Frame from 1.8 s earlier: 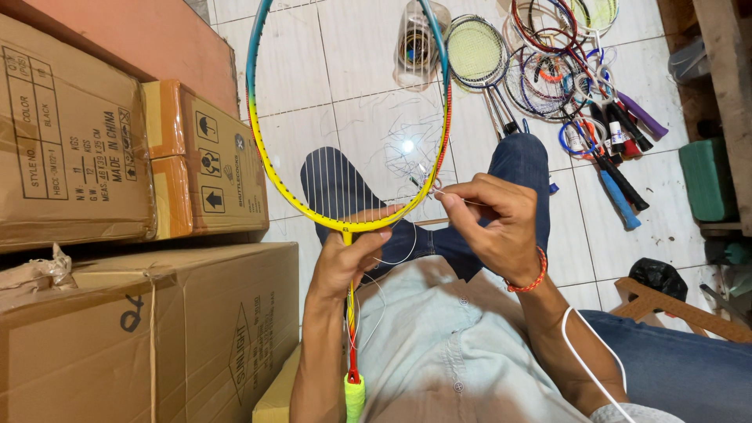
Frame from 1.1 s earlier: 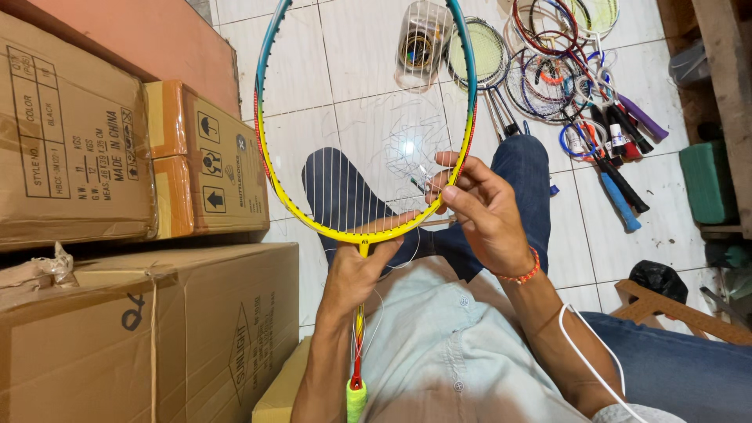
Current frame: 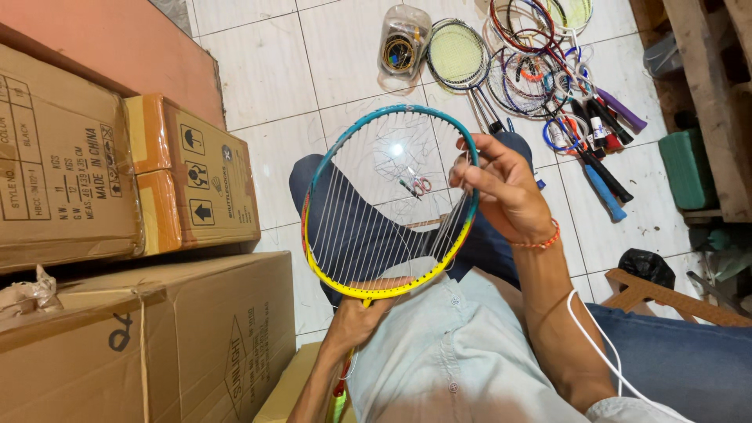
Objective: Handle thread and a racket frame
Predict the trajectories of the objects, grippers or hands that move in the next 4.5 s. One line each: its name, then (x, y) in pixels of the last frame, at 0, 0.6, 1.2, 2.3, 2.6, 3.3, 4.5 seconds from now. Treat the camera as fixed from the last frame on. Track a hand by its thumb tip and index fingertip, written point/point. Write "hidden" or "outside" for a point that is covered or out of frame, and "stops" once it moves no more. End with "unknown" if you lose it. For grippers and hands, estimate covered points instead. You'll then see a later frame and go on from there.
white racket string: (432, 226) (432, 230) (432, 228) (389, 241) (391, 237) (404, 231) (427, 188)
left hand: (396, 294)/(405, 276) (401, 299)/(404, 278) (373, 182)/(374, 138) (391, 165)/(417, 136) (398, 163)/(423, 137) (400, 170)/(423, 143) (429, 177)/(433, 168)
right hand: (468, 176)/(463, 147) (469, 175)/(464, 148) (469, 180)/(463, 157) (457, 176)/(463, 153) (462, 175)/(469, 154) (445, 166)/(453, 147) (440, 181)/(436, 142)

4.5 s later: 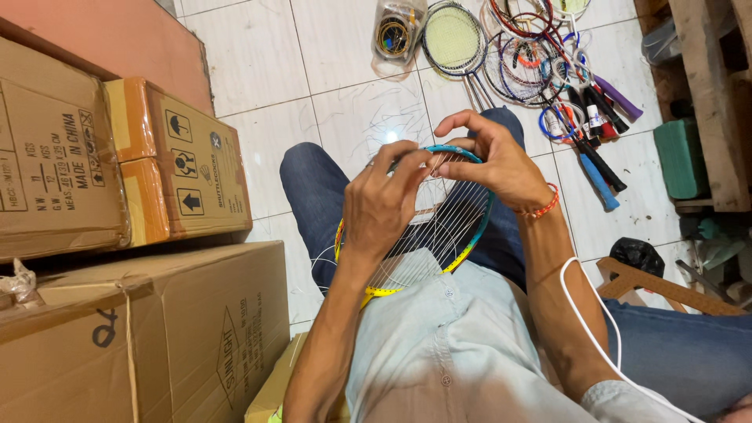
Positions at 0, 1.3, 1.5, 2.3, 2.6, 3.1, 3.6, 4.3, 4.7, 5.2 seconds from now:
yellow and teal badminton racket: (371, 291) (369, 290) (367, 291) (354, 277) (353, 276) (358, 273) (387, 277) stops
white racket string: (423, 182) (408, 185) (405, 186) (378, 203) (385, 210) (399, 225) (416, 219) (380, 234) (380, 234) (368, 235)
left hand: (426, 170)/(430, 161) (398, 173)/(410, 164) (398, 175)/(408, 165) (359, 179)/(366, 180) (360, 180)/(368, 177) (334, 205)/(344, 209) (366, 214)/(379, 217) (366, 213)/(383, 221) (366, 212)/(383, 223) (353, 221)/(373, 218)
right hand: (436, 175)/(433, 133) (417, 173)/(401, 128) (418, 179)/(398, 126) (389, 181)/(391, 180) (377, 185)/(383, 188) (389, 181)/(398, 189) (412, 175)/(419, 179) (393, 232)/(398, 231) (392, 232)/(399, 231) (369, 227)/(383, 226)

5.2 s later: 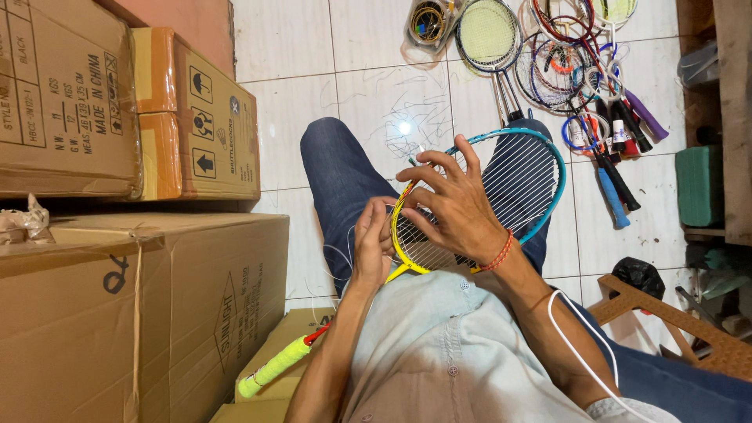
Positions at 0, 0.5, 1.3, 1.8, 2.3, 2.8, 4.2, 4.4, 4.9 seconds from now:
yellow and teal badminton racket: (408, 264) (425, 250) (400, 196) (320, 191) (354, 186) (376, 185) (421, 178) (433, 179) (418, 178)
white racket string: (394, 217) (365, 252) (432, 246) (423, 129) (402, 245) (418, 225) (383, 241) (339, 168) (428, 237)
left hand: (379, 201)/(398, 202) (406, 214)/(428, 231) (446, 203)/(455, 240) (357, 200)/(356, 199) (387, 201)/(384, 197) (403, 201)/(407, 196) (291, 134)/(296, 125) (224, 165)/(226, 159) (414, 168)/(440, 176)
right hand: (399, 208)/(412, 210) (429, 184)/(424, 185) (490, 155)/(490, 174) (540, 118)/(538, 141) (485, 134)/(486, 109) (468, 126)/(458, 154) (514, 135)/(497, 172) (530, 135)/(514, 175) (510, 133)/(496, 174)

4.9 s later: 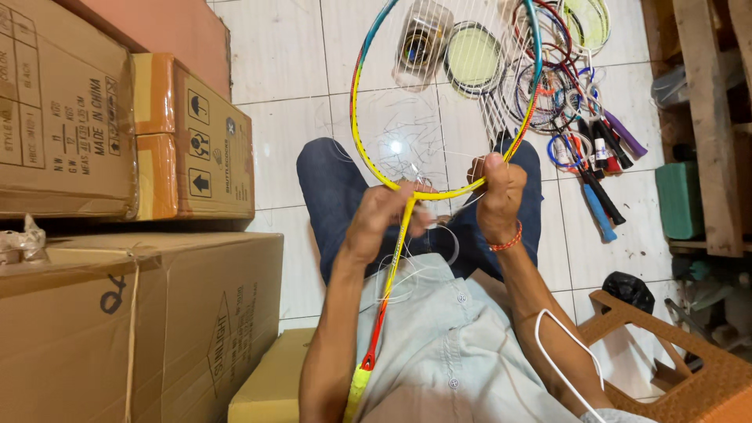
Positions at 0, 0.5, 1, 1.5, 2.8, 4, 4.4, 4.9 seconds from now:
yellow and teal badminton racket: (412, 196) (335, 192) (351, 197) (337, 198) (285, 197) (329, 199) (354, 198) (380, 193)
white racket string: (423, 253) (395, 235) (382, 240) (375, 276) (417, 189) (362, 279) (380, 280) (392, 262)
left hand: (409, 187)/(433, 194) (374, 188)/(378, 171) (378, 197)/(366, 155) (377, 201)/(395, 187) (325, 197)/(334, 191) (360, 204)/(373, 201) (386, 203)/(400, 204) (416, 195)/(427, 191)
right hand: (497, 154)/(485, 192) (507, 138)/(516, 162) (453, 160)/(459, 180) (474, 148)/(467, 152) (532, 159)/(531, 175) (487, 148)/(491, 176) (455, 156)/(434, 150) (467, 165)/(464, 157)

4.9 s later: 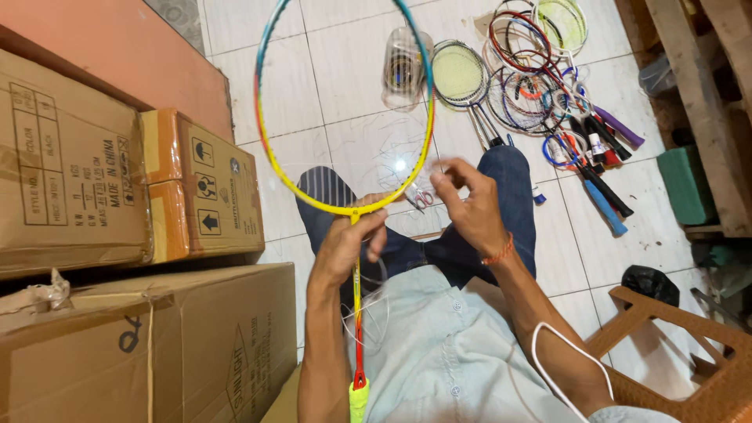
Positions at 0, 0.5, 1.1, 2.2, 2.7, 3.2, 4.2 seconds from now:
yellow and teal badminton racket: (355, 213) (341, 209) (269, 213) (318, 207) (326, 208) (299, 212) (348, 207)
white racket string: (376, 276) (382, 226) (398, 233) (388, 226) (392, 232) (438, 199) (402, 225)
left hand: (387, 210)/(400, 206) (372, 210)/(380, 189) (299, 205)/(317, 193) (356, 198)/(349, 194) (361, 195)/(357, 232) (330, 197)/(333, 226) (365, 183)/(382, 172)
right hand: (435, 177)/(432, 170) (411, 190)/(394, 209) (509, 147)/(516, 151) (416, 206)/(416, 219) (476, 172)/(465, 177) (605, 134)/(609, 119) (452, 193)/(440, 198)

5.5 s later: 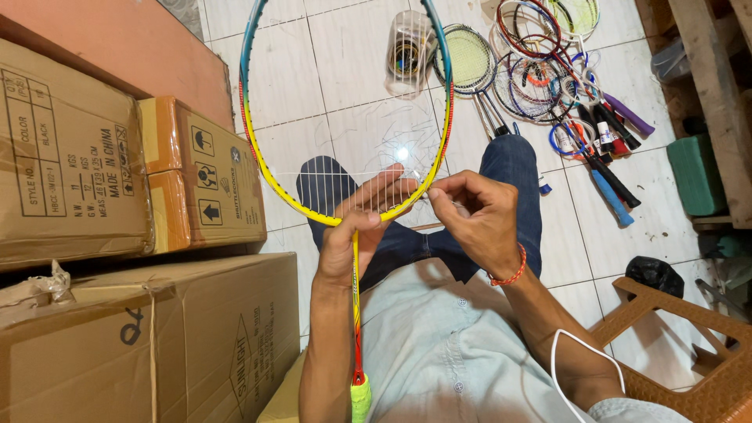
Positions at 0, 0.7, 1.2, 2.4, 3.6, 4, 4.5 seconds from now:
yellow and teal badminton racket: (355, 223) (359, 224) (356, 223) (378, 207) (393, 207) (394, 208) (400, 211)
white racket string: (429, 194) (429, 194) (428, 195) (412, 178) (412, 180) (413, 187) (412, 194)
left hand: (379, 218)/(398, 169) (385, 220)/(392, 156) (380, 220)/(384, 157) (397, 186)/(393, 165) (401, 189)/(402, 179) (407, 197)/(409, 194) (408, 200)/(409, 192)
right hand: (434, 191)/(432, 189) (440, 189)/(434, 193) (440, 188)/(435, 193) (421, 177)/(423, 152) (418, 180)/(426, 165) (419, 190)/(422, 166) (418, 192)/(418, 170)

